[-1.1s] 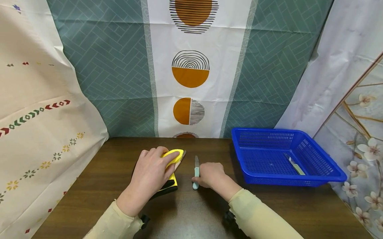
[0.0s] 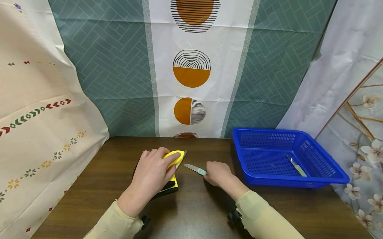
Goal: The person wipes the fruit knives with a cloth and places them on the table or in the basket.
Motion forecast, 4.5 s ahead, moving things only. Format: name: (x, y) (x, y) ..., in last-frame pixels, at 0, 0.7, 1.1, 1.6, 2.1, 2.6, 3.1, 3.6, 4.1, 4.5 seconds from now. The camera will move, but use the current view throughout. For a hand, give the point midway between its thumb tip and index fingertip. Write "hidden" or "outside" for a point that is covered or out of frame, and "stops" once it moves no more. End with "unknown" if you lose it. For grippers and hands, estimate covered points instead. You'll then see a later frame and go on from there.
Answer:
yellow and black cloth: (170, 172) (170, 172) (172, 172) (173, 171) (174, 173) (182, 172) (182, 172) (181, 172) (175, 168) (172, 165)
mint-handled fruit knife: (200, 171) (207, 169) (208, 165) (202, 161) (200, 160) stops
left hand: (175, 160) (175, 161) (176, 161) (177, 159) (179, 161) (187, 160) (187, 161) (186, 161) (181, 157) (178, 155)
right hand: (206, 175) (211, 175) (210, 169) (205, 165) (202, 166) stops

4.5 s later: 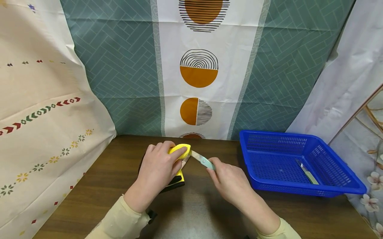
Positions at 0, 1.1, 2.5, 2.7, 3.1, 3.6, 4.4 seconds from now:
yellow and black cloth: (176, 166) (179, 168) (183, 172) (181, 170) (176, 167) (171, 163) (184, 173)
left hand: (182, 156) (184, 157) (188, 161) (186, 159) (183, 157) (176, 153) (189, 162)

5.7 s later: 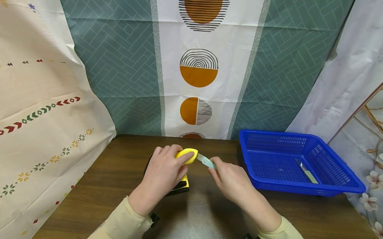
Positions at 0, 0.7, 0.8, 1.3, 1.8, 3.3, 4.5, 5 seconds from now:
yellow and black cloth: (181, 171) (174, 165) (173, 164) (171, 163) (171, 162) (179, 168) (188, 175) (184, 172)
left hand: (187, 160) (180, 155) (179, 154) (175, 152) (176, 152) (185, 157) (193, 164) (189, 161)

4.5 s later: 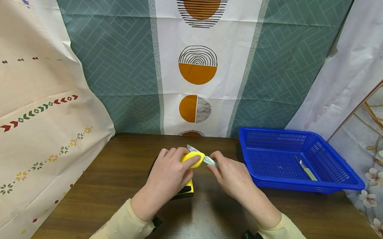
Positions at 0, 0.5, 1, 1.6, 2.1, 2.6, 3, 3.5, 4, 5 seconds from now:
yellow and black cloth: (187, 174) (183, 170) (178, 167) (173, 163) (181, 168) (187, 175) (186, 174) (183, 172) (179, 168) (173, 164)
left hand: (192, 163) (188, 160) (183, 156) (178, 153) (186, 157) (193, 163) (191, 163) (188, 160) (184, 158) (179, 155)

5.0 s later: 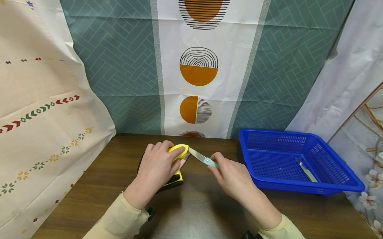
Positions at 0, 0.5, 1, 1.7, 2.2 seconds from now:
mint-handled fruit knife: (208, 161) (209, 160) (214, 160) (231, 150) (249, 146)
right hand: (208, 165) (210, 164) (216, 162) (232, 155) (251, 152)

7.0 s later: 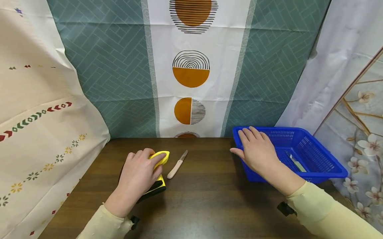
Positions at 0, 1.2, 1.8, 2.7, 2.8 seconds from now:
right hand: (234, 141) (175, 173) (167, 178) (172, 181) (174, 180)

